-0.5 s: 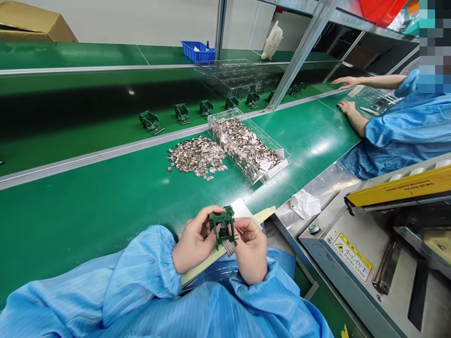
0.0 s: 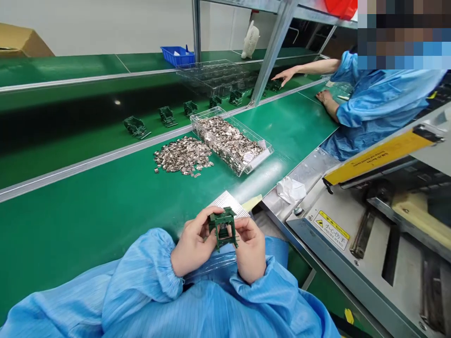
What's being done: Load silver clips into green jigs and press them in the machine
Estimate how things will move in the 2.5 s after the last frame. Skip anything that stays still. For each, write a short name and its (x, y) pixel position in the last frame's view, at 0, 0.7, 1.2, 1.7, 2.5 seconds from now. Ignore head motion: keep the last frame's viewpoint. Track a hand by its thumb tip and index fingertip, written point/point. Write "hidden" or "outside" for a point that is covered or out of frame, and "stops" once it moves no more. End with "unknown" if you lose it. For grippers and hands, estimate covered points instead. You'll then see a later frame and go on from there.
green plastic jig: (223, 228) (239, 199) (239, 198) (237, 197) (240, 204)
sheet of silver strips: (227, 208) (229, 227) (228, 229) (227, 224) (227, 224)
left hand: (221, 228)/(224, 213) (238, 203)/(240, 189) (236, 203)/(238, 188) (233, 201)/(235, 187) (237, 211)/(242, 194)
right hand: (225, 227)/(231, 229) (245, 217)/(238, 231) (233, 227)/(232, 238) (247, 208)/(244, 204) (243, 219)/(257, 192)

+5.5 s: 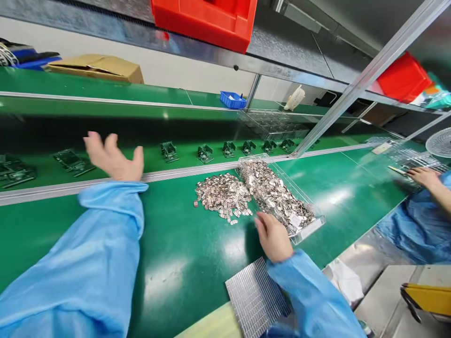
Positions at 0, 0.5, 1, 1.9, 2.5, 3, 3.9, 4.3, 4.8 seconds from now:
green plastic jig: (73, 161) (82, 161) (165, 232) (212, 282) (218, 290) (228, 313) (275, 281) (280, 282) (277, 276)
sheet of silver strips: (255, 297) (255, 297) (255, 297) (255, 297) (255, 297) (255, 297) (255, 297) (258, 315) (254, 309)
left hand: (145, 154)/(116, 138) (105, 165)/(79, 156) (178, 236)/(154, 213) (220, 303)/(212, 264) (213, 297)/(216, 271) (228, 314)/(227, 288) (282, 293)/(267, 265) (276, 287)/(277, 265) (277, 284)/(272, 261)
right hand: (257, 220)/(254, 216) (249, 216)/(249, 216) (252, 223)/(252, 225) (227, 287)/(232, 278) (221, 288)/(229, 282) (234, 312)/(244, 303) (289, 332)/(270, 325) (284, 313)/(271, 329) (263, 332)/outside

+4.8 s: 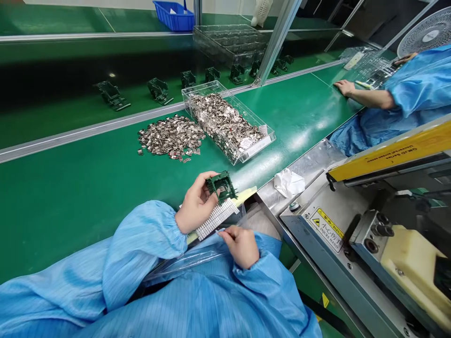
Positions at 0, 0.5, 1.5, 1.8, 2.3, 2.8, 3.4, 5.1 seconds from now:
green plastic jig: hidden hidden hidden outside (398, 223) (324, 226) (313, 234) (274, 194)
green plastic jig: (221, 187) (227, 200) hidden hidden outside outside outside hidden
left hand: (221, 192)/(218, 178) (223, 206)/(225, 190) outside outside (435, 249)/(418, 209) (342, 233)/(339, 215) (317, 238)/(324, 222) (257, 204)/(275, 175)
right hand: (222, 228)/(223, 238) (233, 206)/(230, 205) unknown

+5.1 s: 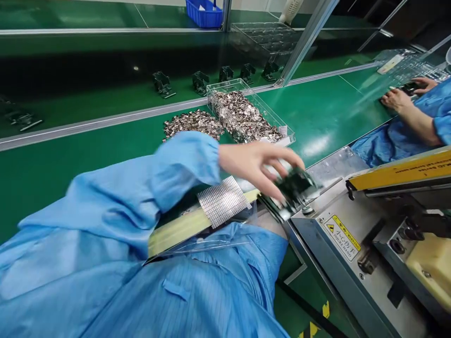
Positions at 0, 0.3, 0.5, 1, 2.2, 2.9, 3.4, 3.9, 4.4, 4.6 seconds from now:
green plastic jig: (292, 192) (116, 91) (107, 88) (143, 87) stops
green plastic jig: (20, 117) (20, 117) (20, 117) (20, 117) (141, 172) (207, 186) (209, 192) (211, 197) (211, 202) (216, 210)
left hand: (276, 198)/(295, 173) (125, 97)/(103, 84) (118, 92)/(97, 83) (80, 95)/(27, 73) (144, 180)/(131, 151) (211, 197)/(205, 173) (208, 201)/(205, 179) (206, 197)/(208, 184) (206, 203)/(210, 190) (214, 210)/(218, 197)

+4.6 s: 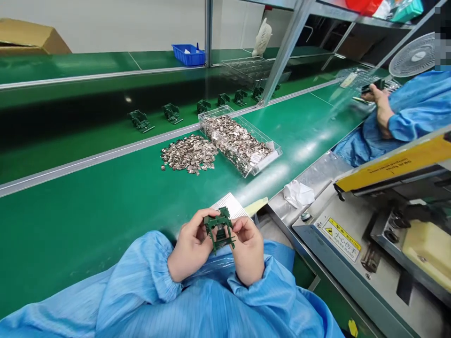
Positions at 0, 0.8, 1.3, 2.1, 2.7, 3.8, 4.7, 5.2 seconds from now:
green plastic jig: hidden outside outside outside outside outside (308, 243) (312, 238)
green plastic jig: (219, 229) (239, 197) (242, 196) (242, 197) (251, 208) outside outside hidden
sheet of silver strips: (227, 210) (232, 229) (232, 228) (219, 218) stops
left hand: (218, 230)/(220, 216) (245, 203)/(239, 189) (245, 203)/(241, 188) (243, 202)/(239, 188) (245, 213)/(247, 199) outside (308, 259)/(328, 240) (307, 246)/(324, 225)
right hand: (223, 227)/(235, 233) (249, 219)/(242, 228) (249, 226)/(244, 237) (262, 225)/(258, 224) (250, 209)/(252, 214) unknown

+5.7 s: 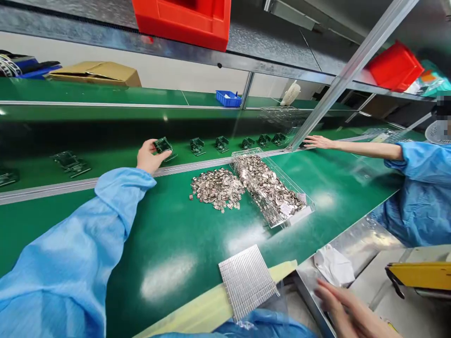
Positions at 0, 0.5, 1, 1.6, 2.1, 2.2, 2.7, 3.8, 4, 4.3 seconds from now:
green plastic jig: (163, 146) (174, 147) stops
green plastic jig: (72, 163) (72, 163) (74, 159) (156, 227) (196, 236) (216, 246) (231, 268) (231, 285) (240, 295) (252, 280)
left hand: (171, 152)/(159, 142) (129, 154)/(105, 141) (93, 156)/(67, 151) (167, 245)/(144, 206) (200, 253)/(191, 225) (221, 267)/(213, 234) (226, 278)/(232, 252) (228, 285)/(232, 264) (235, 298)/(242, 276) (259, 290)/(251, 265)

